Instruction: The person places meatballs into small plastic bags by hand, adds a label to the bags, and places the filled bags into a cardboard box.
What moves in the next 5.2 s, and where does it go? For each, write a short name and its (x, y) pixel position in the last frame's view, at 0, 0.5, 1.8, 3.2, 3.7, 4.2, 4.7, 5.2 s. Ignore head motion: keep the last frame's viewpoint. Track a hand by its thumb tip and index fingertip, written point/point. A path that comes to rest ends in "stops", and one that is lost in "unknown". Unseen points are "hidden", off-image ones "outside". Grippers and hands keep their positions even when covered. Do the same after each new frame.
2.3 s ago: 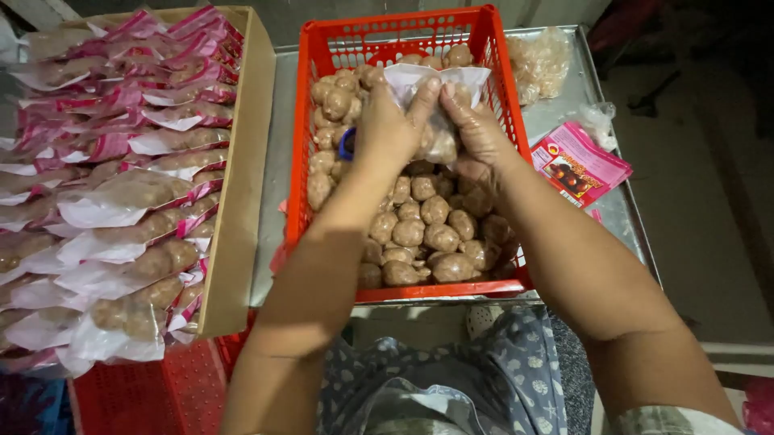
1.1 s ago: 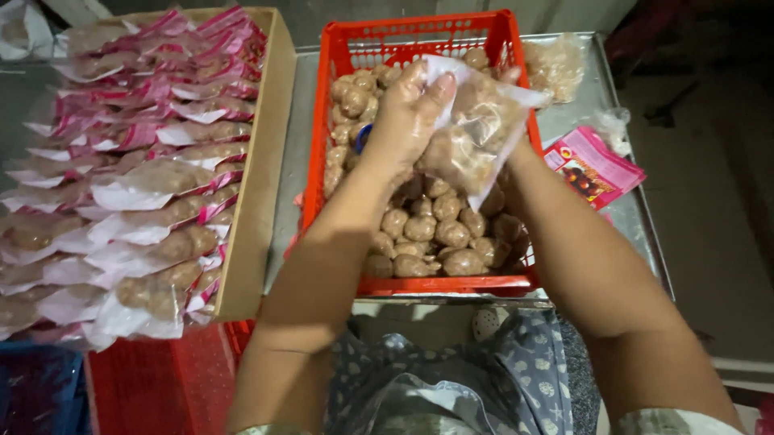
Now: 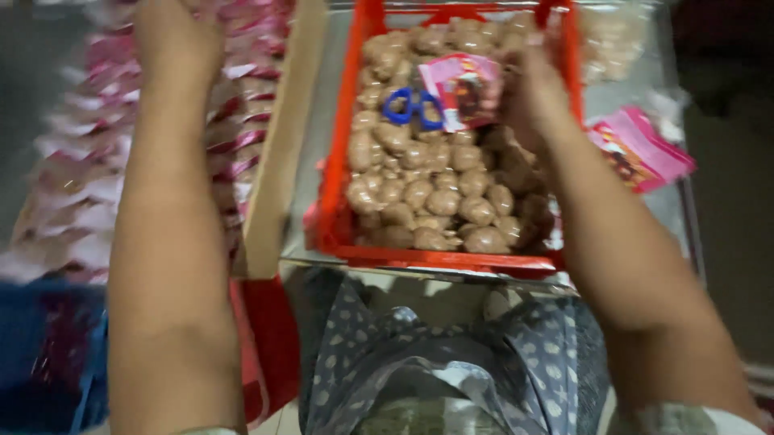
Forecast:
pink and clear plastic bag: (637, 151) (637, 151) (628, 112) (466, 47) (520, 57) (512, 58) (506, 56) (534, 37)
pink and clear plastic bag: hidden hidden hidden (444, 35) (388, 21) (410, 53) (397, 26) (397, 26)
left hand: (202, 30)/outside (469, 107)/(470, 97) (466, 99)/(462, 98) (438, 64)/(446, 57) (371, 29)/(371, 16) (391, 35)/(374, 7) (516, 189)/(507, 178) (518, 149)/(518, 141)
right hand: (529, 38)/(497, 60) (640, 95)/(655, 87) (664, 114)/(675, 109) (502, 52)/(502, 55) (563, 51)/(568, 17) (557, 26)/(553, 19) (560, 23)/(547, 26) (597, 17)/(589, 8)

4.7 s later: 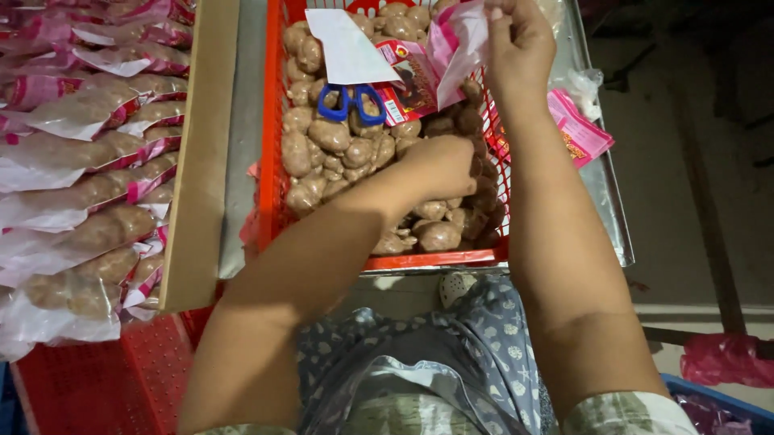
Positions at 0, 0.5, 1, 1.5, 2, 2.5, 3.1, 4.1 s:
pink and clear plastic bag: (460, 48) (487, 31) (459, 51) (422, 82) (425, 72) (430, 71) (411, 30) (424, 40)
bunch of linked brown meatballs: hidden (459, 147) (401, 64) (393, 47) (393, 74) (396, 84) (404, 57) (410, 51)
left hand: (471, 183)/(460, 171) (472, 144)/(471, 136) (389, 56)/(408, 25) (371, 31)/outside (403, 54)/(409, 36) (405, 86)/(420, 62) (394, 76)/outside (387, 47)/(364, 5)
right hand: (500, 10)/(488, 13) (536, 4)/outside (491, 16)/(482, 12) (425, 39)/(422, 28) (437, 19)/(430, 29) (433, 25)/(420, 34) (450, 13)/outside (424, 41)/(431, 29)

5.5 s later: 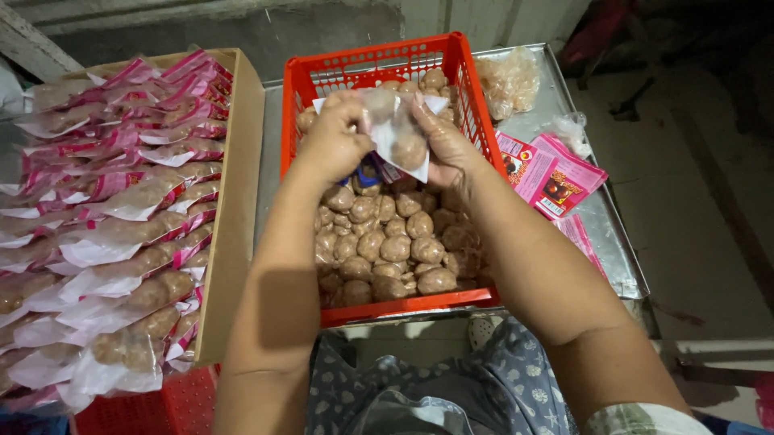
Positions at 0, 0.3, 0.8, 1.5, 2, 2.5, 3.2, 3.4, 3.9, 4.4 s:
pink and clear plastic bag: (399, 130) (401, 124) (410, 116) (398, 120) (394, 114) (402, 112) (402, 118) (404, 114) (396, 126) (390, 127)
left hand: (368, 144)/(368, 140) (372, 131)/(366, 120) (377, 125)/(373, 128) (376, 118)/(353, 63) (347, 78)/(372, 99) (360, 109)/(346, 83) (390, 158)/(355, 152) (368, 118)/(354, 114) (380, 100)/(371, 119) (360, 88)/(358, 114)
right hand: (405, 103)/(392, 113) (409, 97)/(394, 107) (426, 88)/(399, 90) (398, 137)/(389, 98) (401, 107)/(395, 95) (436, 87)/(394, 88) (434, 88)/(392, 97) (436, 87)/(399, 93) (400, 112)/(386, 99) (438, 90)/(372, 91)

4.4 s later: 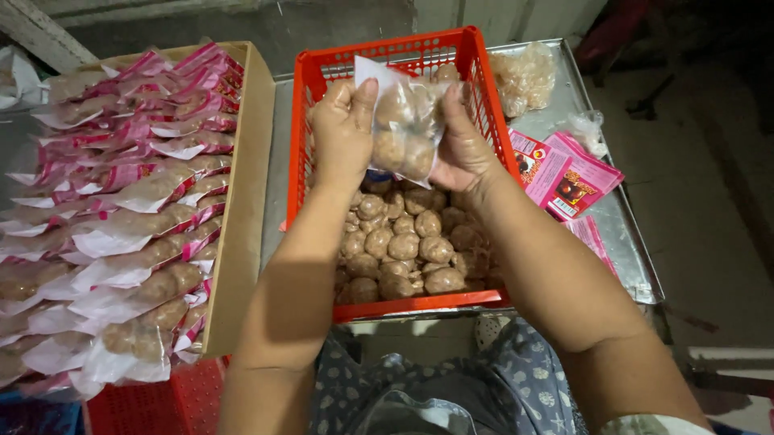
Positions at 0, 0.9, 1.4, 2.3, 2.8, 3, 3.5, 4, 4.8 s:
pink and clear plastic bag: (402, 121) (410, 125) (232, 128) (163, 148) hidden hidden hidden hidden hidden
pink and clear plastic bag: (334, 119) (334, 119) (334, 119) (334, 119) (334, 119) (343, 126) (360, 76) (380, 121) (426, 104)
bunch of linked brown meatballs: (406, 128) (412, 131) (232, 128) (166, 144) hidden hidden hidden hidden hidden
left hand: (372, 81)/(369, 108) (395, 90)/(382, 75) (202, 64)/(213, 90) (120, 163)/(102, 146) (302, 105)/(304, 99) (351, 118)/(331, 105) (390, 119)/(393, 119) (404, 130)/(401, 120) (422, 196)/(429, 193)
right hand: (453, 83)/(385, 85) (453, 82)/(383, 86) (453, 74)/(415, 92) (444, 81)/(417, 100) (443, 77)/(436, 87) (433, 99)/(430, 95) (398, 104)/(390, 104) (407, 112)/(416, 132) (472, 84)/(466, 57)

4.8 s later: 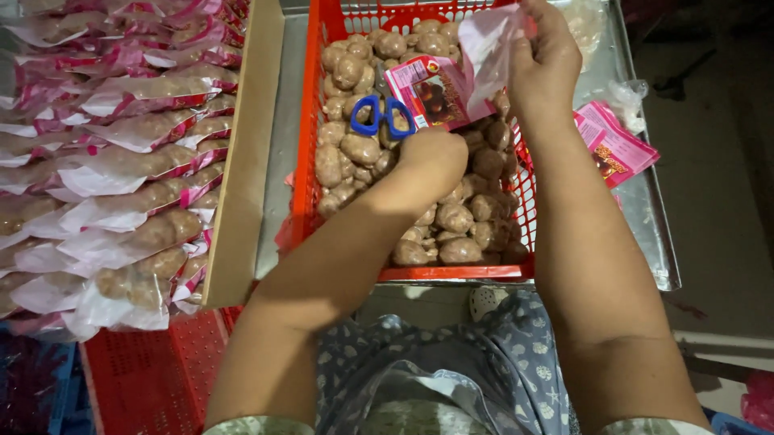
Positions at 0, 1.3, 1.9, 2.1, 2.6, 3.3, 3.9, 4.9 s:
pink and clear plastic bag: (489, 53) (453, 100) (510, 72) (505, 87) (503, 60) (490, 19) (456, 10) (477, 44)
bunch of linked brown meatballs: hidden (395, 49) (437, 78) (441, 85) (458, 89) (439, 67) (419, 46) (441, 70)
left hand: (446, 163)/(451, 160) outside/(372, 3) (432, 52)/(421, 71) (441, 48)/(427, 65) (453, 87)/(454, 95) (429, 58)/(434, 52) (427, 50)/(419, 31) (412, 72)/(401, 37)
right hand: (522, 38)/(520, 4) (453, 61)/(441, 57) (466, 40)/(451, 34) (464, 39)/(449, 42) (475, 38)/(460, 37) (438, 62)/(433, 33) (434, 59)/(439, 34) (447, 56)/(449, 68)

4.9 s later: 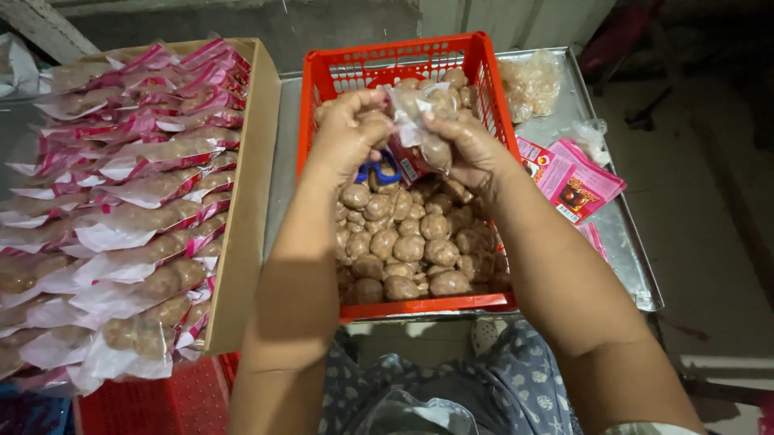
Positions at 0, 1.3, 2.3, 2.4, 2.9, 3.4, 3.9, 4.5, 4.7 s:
pink and clear plastic bag: (423, 121) (423, 111) (370, 123) (384, 121) (415, 114) (409, 124) (403, 135) (414, 125) (417, 127)
bunch of linked brown meatballs: (417, 123) (429, 117) (373, 131) (389, 124) (426, 120) (418, 130) (414, 143) (415, 134) (417, 136)
left hand: (392, 126)/(381, 97) (382, 100)/(379, 93) (353, 83)/(357, 89) (355, 82)/(357, 89) (378, 100)/(378, 102) (378, 104)/(374, 89) (355, 92)/(365, 95) (395, 102)/(392, 112) (396, 105)/(405, 107)
right hand: (420, 112)/(424, 121) (444, 99)/(431, 93) (480, 77)/(425, 99) (459, 86)/(397, 102) (428, 113)/(423, 100) (421, 121)/(417, 105) (418, 123)/(409, 110) (411, 129)/(404, 106) (414, 116)/(402, 103)

